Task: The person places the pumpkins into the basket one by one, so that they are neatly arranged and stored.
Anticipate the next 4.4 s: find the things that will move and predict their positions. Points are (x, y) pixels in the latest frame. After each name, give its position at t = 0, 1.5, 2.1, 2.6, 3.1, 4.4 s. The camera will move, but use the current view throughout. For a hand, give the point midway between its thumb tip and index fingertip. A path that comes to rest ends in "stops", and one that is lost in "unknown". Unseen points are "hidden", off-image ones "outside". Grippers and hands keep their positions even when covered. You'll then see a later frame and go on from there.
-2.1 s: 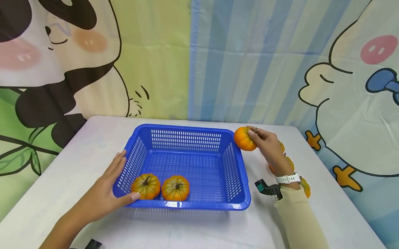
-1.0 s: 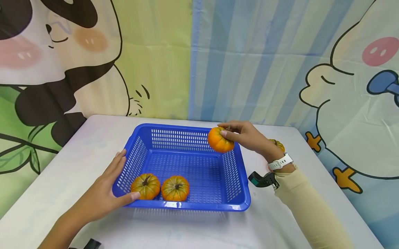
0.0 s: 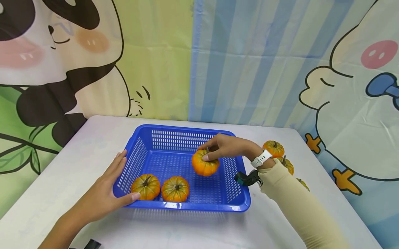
small orange pumpkin: (205, 163) (202, 191) stops
right hand: (198, 156) (195, 187) (195, 182) (202, 167) (214, 165) (268, 163)

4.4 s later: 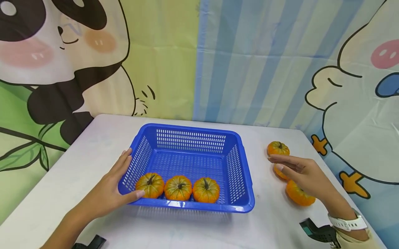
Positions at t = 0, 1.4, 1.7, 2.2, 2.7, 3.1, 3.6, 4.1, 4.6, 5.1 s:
small orange pumpkin: (300, 193) (300, 193) (300, 192) (300, 195) (293, 193) (285, 192) (271, 178) (262, 163) (252, 153) (236, 152)
right hand: (272, 164) (305, 179) (302, 181) (300, 186) (294, 185) (285, 183) (272, 168) (267, 154) (256, 145) (239, 142)

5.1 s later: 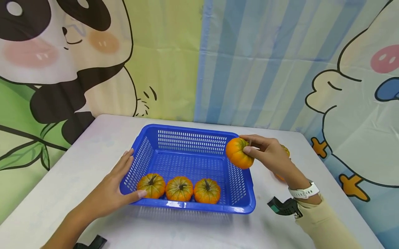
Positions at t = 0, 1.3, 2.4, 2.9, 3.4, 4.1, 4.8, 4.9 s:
small orange pumpkin: (240, 153) (197, 142) (173, 148) (169, 155) (166, 164) (165, 164) (158, 164) (158, 164)
right hand: (240, 144) (194, 136) (167, 142) (162, 149) (159, 159) stops

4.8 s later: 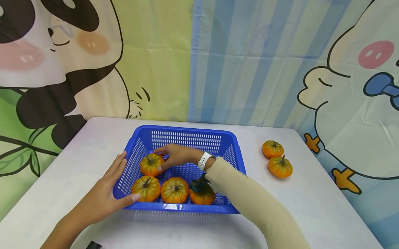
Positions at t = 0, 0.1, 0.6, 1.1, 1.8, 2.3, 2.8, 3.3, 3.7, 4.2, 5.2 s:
right hand: (153, 162) (153, 161) (155, 153) (166, 142) (194, 137) (216, 137) (237, 136) (255, 146) (273, 154) (287, 155) (283, 163)

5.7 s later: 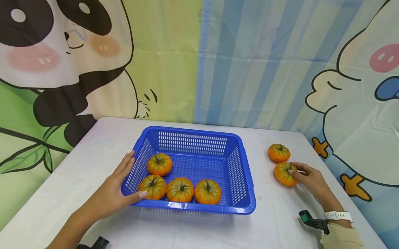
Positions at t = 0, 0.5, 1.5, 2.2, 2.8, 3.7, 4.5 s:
small orange pumpkin: (286, 174) (285, 171) (267, 160) (259, 150) (244, 146) (218, 142) (198, 147)
right hand: (289, 167) (289, 164) (271, 154) (262, 143) (247, 139) (219, 134) (195, 140)

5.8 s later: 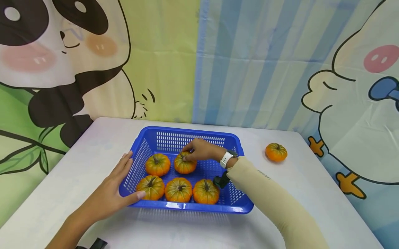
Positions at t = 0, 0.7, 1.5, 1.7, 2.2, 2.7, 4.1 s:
right hand: (180, 158) (179, 161) (185, 147) (190, 143) (207, 135) (230, 135) (283, 134)

